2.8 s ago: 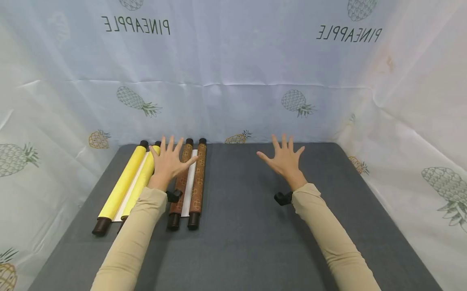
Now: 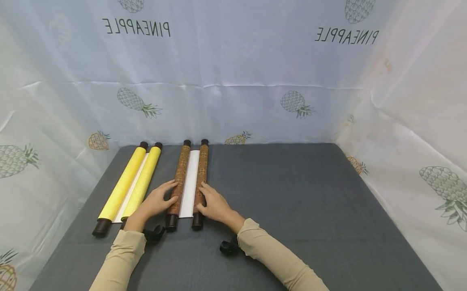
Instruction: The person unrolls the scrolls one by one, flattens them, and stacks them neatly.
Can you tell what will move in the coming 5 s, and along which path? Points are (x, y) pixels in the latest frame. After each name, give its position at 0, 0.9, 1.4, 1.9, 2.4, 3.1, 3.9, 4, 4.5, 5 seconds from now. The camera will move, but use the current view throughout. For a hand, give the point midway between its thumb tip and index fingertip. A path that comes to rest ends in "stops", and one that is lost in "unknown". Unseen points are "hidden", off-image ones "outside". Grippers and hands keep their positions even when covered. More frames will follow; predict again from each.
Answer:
brown patterned scroll: (190, 183) (191, 182) (193, 183) (195, 182) (195, 182) (197, 182) stops
left hand: (175, 192) (172, 192) (173, 193) (171, 192) (171, 193) (167, 194) stops
right hand: (197, 197) (200, 197) (203, 197) (209, 195) (211, 193) (218, 191) (222, 192) (222, 191) (227, 192) (229, 192)

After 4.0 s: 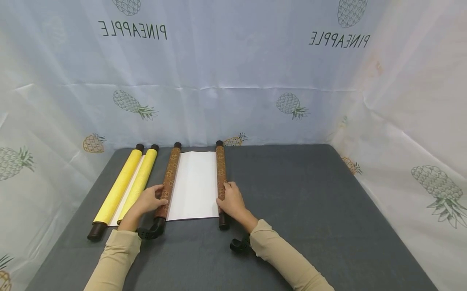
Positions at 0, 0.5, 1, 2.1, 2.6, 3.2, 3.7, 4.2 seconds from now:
right hand: (219, 192) (224, 193) (225, 194) (231, 193) (233, 192) (235, 193) (238, 193) (241, 194)

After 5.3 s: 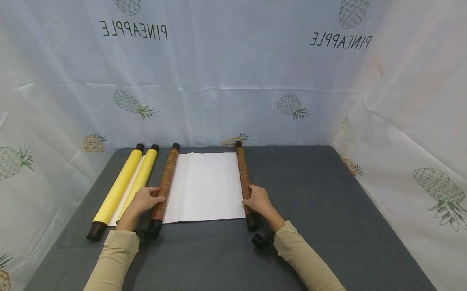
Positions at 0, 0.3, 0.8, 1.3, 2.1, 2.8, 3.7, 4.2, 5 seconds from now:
brown patterned scroll: (207, 186) (207, 186) (207, 186) (207, 186) (206, 185) (206, 186) (215, 185) (218, 186) (224, 187)
right hand: (246, 195) (247, 194) (251, 194) (253, 193) (258, 192) (260, 193) (274, 192) (278, 192) (288, 193)

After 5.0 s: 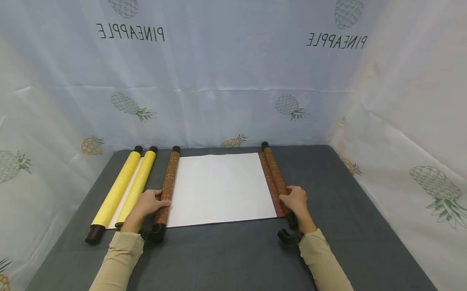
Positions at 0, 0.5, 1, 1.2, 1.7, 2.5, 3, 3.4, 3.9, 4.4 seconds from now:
brown patterned scroll: (222, 188) (225, 187) (228, 186) (230, 186) (231, 187) (232, 187) (235, 186) (239, 185) stops
right hand: (287, 193) (291, 193) (296, 193) (299, 193) (303, 193) (310, 193) (316, 193) (320, 194) stops

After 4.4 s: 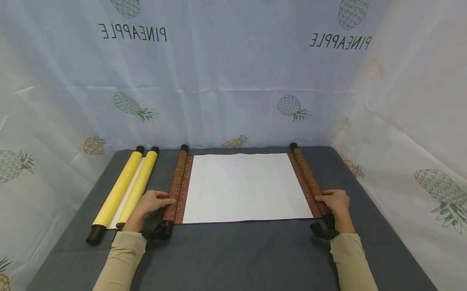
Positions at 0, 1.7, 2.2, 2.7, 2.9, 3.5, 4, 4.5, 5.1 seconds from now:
yellow scroll: (128, 190) (128, 190) (127, 191) (128, 191) (129, 190) (132, 187) (139, 179) (143, 158) (180, 134)
left hand: (168, 201) (95, 209) (96, 211) (100, 212) (105, 213) (115, 211) (128, 207) (142, 190) (175, 171)
right hand: (324, 198) (186, 211) (137, 219) (124, 227) (124, 226) (124, 225) (140, 215) (159, 199) (192, 182)

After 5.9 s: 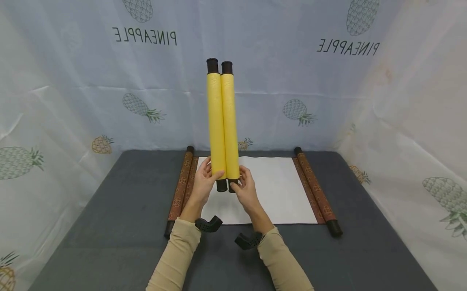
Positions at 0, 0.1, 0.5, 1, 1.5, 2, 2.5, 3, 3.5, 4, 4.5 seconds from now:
yellow scroll: (223, 126) (225, 125) (231, 125) (240, 126) (236, 126) (235, 129) (239, 129) (234, 128) (233, 128) (232, 128) (236, 129)
left hand: (218, 163) (220, 162) (224, 161) (230, 165) (232, 170) (233, 172) (231, 171) (226, 170) (223, 167) (223, 169) (219, 167)
right hand: (233, 175) (236, 175) (237, 175) (239, 175) (240, 173) (242, 174) (246, 173) (247, 171) (252, 168) (249, 171) (254, 171)

